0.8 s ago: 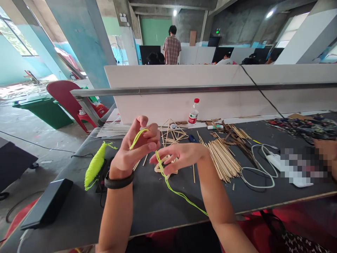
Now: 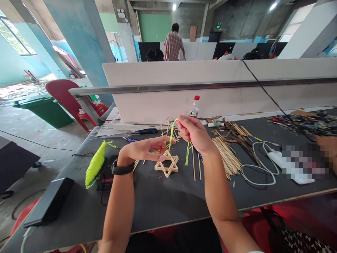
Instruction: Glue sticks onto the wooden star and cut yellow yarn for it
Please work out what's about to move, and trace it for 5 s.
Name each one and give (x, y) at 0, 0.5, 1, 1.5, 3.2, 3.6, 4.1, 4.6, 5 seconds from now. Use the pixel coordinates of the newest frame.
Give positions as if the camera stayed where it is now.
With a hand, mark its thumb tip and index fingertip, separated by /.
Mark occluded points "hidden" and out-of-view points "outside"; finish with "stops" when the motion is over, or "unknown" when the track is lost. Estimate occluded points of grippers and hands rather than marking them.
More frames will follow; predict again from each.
length of yellow yarn: (173, 128) (164, 135) (147, 131) (137, 131) (159, 138) (189, 146) (196, 148) (189, 144) (189, 147)
left hand: (165, 159)/(174, 149) (168, 131)/(168, 142) (138, 112)/(148, 124) (116, 106)/(130, 110) (130, 127)/(125, 137) (178, 129)/(182, 139) (187, 133)/(188, 137) (179, 129)/(178, 136) (177, 126)/(179, 133)
right hand: (178, 113)/(181, 129) (166, 121)/(172, 136) (140, 139)/(142, 138) (139, 136)/(142, 146) (181, 121)/(196, 135) (176, 134)/(193, 144) (183, 127)/(192, 140) (181, 121)/(192, 136) (174, 123)/(182, 137)

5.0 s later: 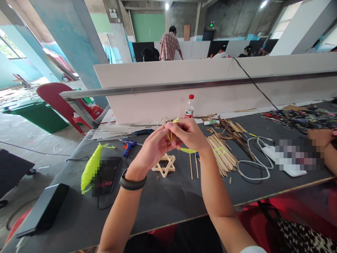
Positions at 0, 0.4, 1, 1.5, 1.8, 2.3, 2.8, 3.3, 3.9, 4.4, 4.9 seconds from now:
length of yellow yarn: (182, 146) (179, 156) (172, 145) (172, 150) (172, 150) (174, 150) (173, 150) (174, 152) (172, 163) (158, 149) (160, 124)
left hand: (169, 126)/(172, 133) (170, 125)/(167, 138) (161, 121)/(165, 132) (166, 125)/(170, 136) (166, 125)/(170, 137) (168, 125)/(164, 144) (168, 126)/(172, 137) (166, 128)/(166, 140) (168, 131)/(173, 143) (164, 130)/(163, 139) (144, 125)/(141, 138)
right hand: (166, 123)/(175, 137) (169, 118)/(173, 133) (161, 123)/(160, 122) (163, 120)/(163, 122) (163, 121)/(164, 124) (164, 119)/(162, 121) (165, 120)/(162, 122) (166, 130)/(162, 129) (172, 123)/(173, 127) (178, 117)/(178, 122) (194, 104)/(192, 113)

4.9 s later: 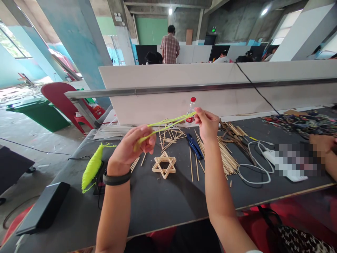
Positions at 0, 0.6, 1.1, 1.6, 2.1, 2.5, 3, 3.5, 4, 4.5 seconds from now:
length of yellow yarn: (163, 125) (149, 112) (129, 139) (161, 151) (174, 156) (170, 166) (173, 164) (162, 158) (153, 153) (145, 152)
left hand: (149, 126)/(145, 139) (105, 116)/(108, 118) (90, 116)/(93, 117) (147, 124)/(150, 124) (172, 136)/(171, 140) (172, 134)/(171, 141) (169, 128)/(166, 138) (165, 125)/(166, 132) (152, 121)/(158, 121) (141, 118)/(145, 121)
right hand: (196, 107)/(194, 116) (197, 107)/(194, 115) (168, 145)/(170, 146) (177, 124)/(176, 126) (171, 135)/(168, 132) (172, 138)/(173, 138) (171, 123)/(172, 130) (168, 119)/(169, 126) (191, 129)/(193, 132) (189, 146)/(195, 143)

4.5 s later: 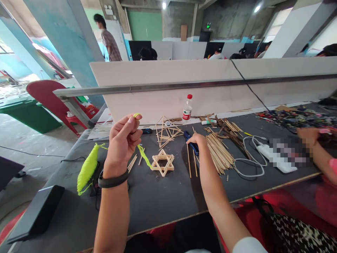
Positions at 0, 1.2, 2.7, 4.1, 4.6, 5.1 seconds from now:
blue hand cutter: (192, 144) hidden (177, 112) (154, 137) (156, 133) (157, 133)
length of yellow yarn: (142, 151) (164, 147) (149, 149) (136, 149) (139, 149) (140, 148)
left hand: (137, 116)/(141, 119) (185, 142)/(179, 127) (162, 129)/(159, 120) (139, 122)/(146, 124) (141, 119)/(145, 120) (139, 117)/(138, 131)
right hand: (187, 143)/(192, 141) (214, 102)/(185, 111) (184, 111)/(172, 124) (145, 142)/(152, 153) (148, 136)/(151, 148) (146, 137)/(150, 150)

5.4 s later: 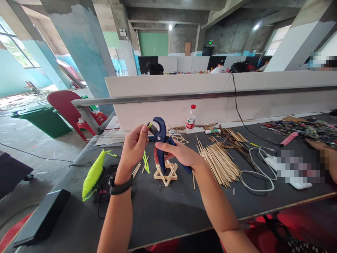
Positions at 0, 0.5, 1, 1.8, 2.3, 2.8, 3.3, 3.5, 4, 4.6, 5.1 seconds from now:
blue hand cutter: (163, 141) (161, 142) (159, 141) (157, 144) (157, 143) (157, 143) (155, 145) (174, 133) (162, 145) (206, 127) (200, 130)
length of yellow yarn: (145, 156) (150, 156) (153, 160) (150, 157) (153, 160) (153, 160) (143, 154) (139, 152) (142, 156) (148, 157) (170, 162)
left hand: (147, 126)/(145, 140) (148, 123)/(144, 138) (151, 127)/(145, 140) (146, 125)/(137, 138) (151, 126)/(144, 139) (152, 126)/(147, 139) unknown
right hand: (153, 144)/(156, 154) (151, 144)/(154, 152) (150, 143)/(155, 153) (149, 146)/(154, 160) (150, 142)/(155, 155) (150, 141)/(155, 155) (150, 141)/(155, 154) (164, 131)/(163, 144) (152, 149)/(157, 162) (206, 113)/(203, 126) (199, 116)/(195, 132)

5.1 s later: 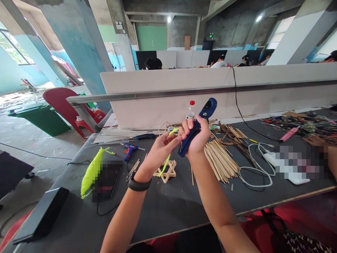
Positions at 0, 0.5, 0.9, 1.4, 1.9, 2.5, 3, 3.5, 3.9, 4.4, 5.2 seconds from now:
blue hand cutter: (197, 126) (202, 130) (198, 125) (194, 132) (197, 137) (199, 147) stops
length of yellow yarn: (167, 160) (167, 163) (171, 149) (138, 158) (137, 157) (152, 160) (159, 165) (142, 135) (151, 140) (153, 143) (144, 146)
left hand: (183, 136)/(176, 142) (188, 151)/(169, 148) (181, 143)/(166, 150) (141, 123)/(134, 141) (137, 126)/(130, 142) (157, 133)/(152, 144) (160, 132)/(152, 147) (139, 122)/(134, 134) (145, 125)/(142, 134) (149, 125)/(145, 135) (140, 119)/(137, 132)
right hand: (197, 112)/(192, 128) (210, 118)/(202, 127) (201, 116)/(194, 124) (192, 138)/(195, 140) (199, 140)/(204, 138) (156, 146)/(150, 133) (158, 133)/(152, 132) (165, 126)/(162, 130) (155, 137)/(148, 136) (149, 135)/(154, 145) (145, 138)/(145, 147)

